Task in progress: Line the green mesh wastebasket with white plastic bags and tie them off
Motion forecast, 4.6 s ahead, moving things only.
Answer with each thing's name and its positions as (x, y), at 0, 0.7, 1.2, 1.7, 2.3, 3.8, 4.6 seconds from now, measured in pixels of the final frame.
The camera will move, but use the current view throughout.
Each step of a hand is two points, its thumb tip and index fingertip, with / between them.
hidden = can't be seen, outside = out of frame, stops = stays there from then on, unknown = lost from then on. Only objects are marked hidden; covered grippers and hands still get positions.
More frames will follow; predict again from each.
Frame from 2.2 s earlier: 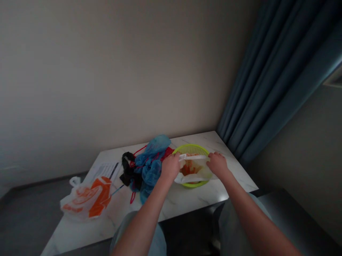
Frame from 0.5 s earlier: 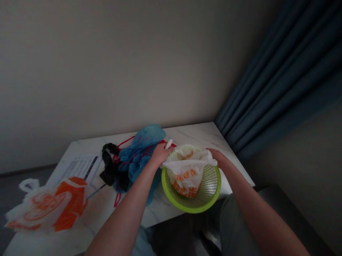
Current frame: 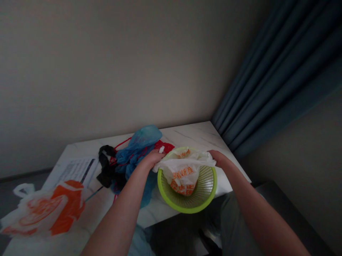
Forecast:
left hand: (166, 155)/(167, 156) (169, 167)/(171, 165) (171, 211)/(172, 179) (168, 191)/(170, 187) (165, 194)/(167, 195) (163, 163)/(167, 165) (160, 167)/(161, 166)
right hand: (203, 154)/(203, 157) (212, 166)/(207, 160) (217, 171)/(212, 170) (223, 181)/(220, 182) (210, 185)/(210, 186) (201, 153)/(199, 156) (206, 159)/(204, 159)

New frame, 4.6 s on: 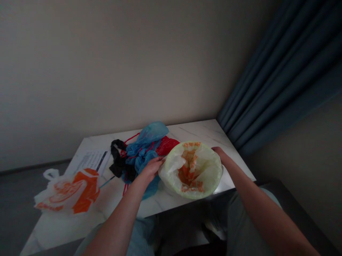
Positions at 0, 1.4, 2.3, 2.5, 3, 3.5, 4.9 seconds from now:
white plastic bag with orange print: (191, 169) (191, 169) (194, 166) (193, 166) (193, 166) (192, 163) (193, 157)
green mesh wastebasket: (192, 170) (194, 171) (199, 168) (198, 168) (197, 168) (195, 165) (197, 159)
left hand: (167, 160)/(167, 159) (169, 160)/(171, 160) (173, 167)/(173, 168) (173, 167)/(174, 165) (174, 165)/(176, 157) (175, 163)/(174, 156) (174, 155)/(173, 158)
right hand: (210, 155)/(209, 154) (209, 151)/(208, 156) (212, 146)/(213, 144) (209, 150)/(206, 148) (209, 145)/(207, 142) (220, 136)/(215, 136) (217, 160)/(215, 162)

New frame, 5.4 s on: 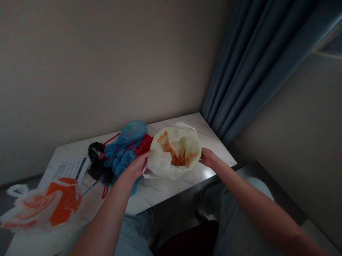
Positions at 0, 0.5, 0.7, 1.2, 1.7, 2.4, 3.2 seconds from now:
left hand: (156, 152)/(157, 154) (153, 153)/(154, 152) (156, 153)/(157, 151) (158, 155)/(158, 154) (153, 156)/(145, 160) (158, 161)/(159, 158) (150, 152)/(151, 148)
right hand: (197, 150)/(196, 149) (196, 152)/(196, 150) (198, 148)/(197, 148) (201, 144)/(202, 140) (199, 145)/(197, 141) (201, 129)/(199, 132) (189, 139)/(191, 139)

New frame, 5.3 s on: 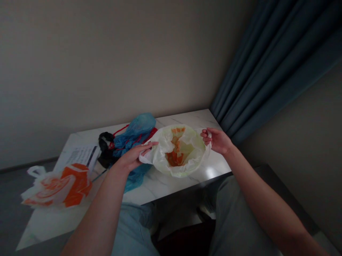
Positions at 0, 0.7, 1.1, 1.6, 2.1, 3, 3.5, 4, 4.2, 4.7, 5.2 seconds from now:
white plastic bag with orange print: (178, 151) (173, 149) (172, 148) (175, 148) (171, 150) (171, 151) (170, 149) (171, 148) (171, 147) (174, 148) (178, 149)
right hand: (207, 130)/(205, 132) (197, 149)/(195, 130) (201, 137)/(196, 145) (206, 124)/(203, 130) (191, 129)/(191, 133) (190, 127)/(189, 129) (189, 126)/(189, 128) (196, 122)/(191, 118) (197, 125)/(189, 118) (193, 139)/(195, 125) (205, 156)/(201, 148)

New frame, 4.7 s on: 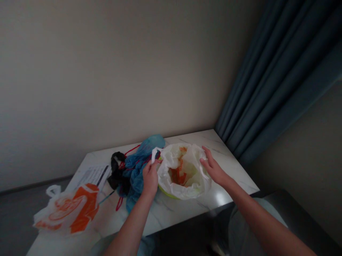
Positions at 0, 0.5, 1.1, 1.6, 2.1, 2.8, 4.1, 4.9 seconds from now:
white plastic bag with orange print: (183, 170) (186, 171) (188, 165) (182, 162) (177, 157) (180, 166) (184, 185) (183, 181)
left hand: (158, 161)/(160, 162) (159, 165)/(162, 166) (157, 163)/(156, 158) (161, 163)/(148, 147) (142, 158)/(136, 149) (141, 154)/(140, 149) (183, 170)/(184, 165) (181, 171)/(183, 170)
right hand: (200, 160)/(202, 147) (214, 179)/(209, 169) (220, 157)/(215, 154) (203, 151)/(214, 134) (205, 149)/(220, 134) (209, 143)/(209, 137) (183, 169)/(185, 178) (183, 173)/(186, 164)

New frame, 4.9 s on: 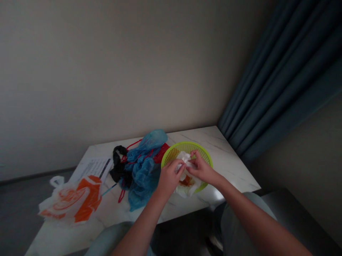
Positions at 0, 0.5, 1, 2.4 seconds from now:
white plastic bag with orange print: (186, 176) (186, 173) (185, 177) (185, 164)
left hand: (185, 166)/(187, 165) (187, 167)/(190, 165) (184, 171)/(183, 176) (164, 152)/(161, 151)
right hand: (187, 168)/(189, 160) (196, 164)/(193, 170) (192, 165)/(188, 168) (201, 161)/(201, 156)

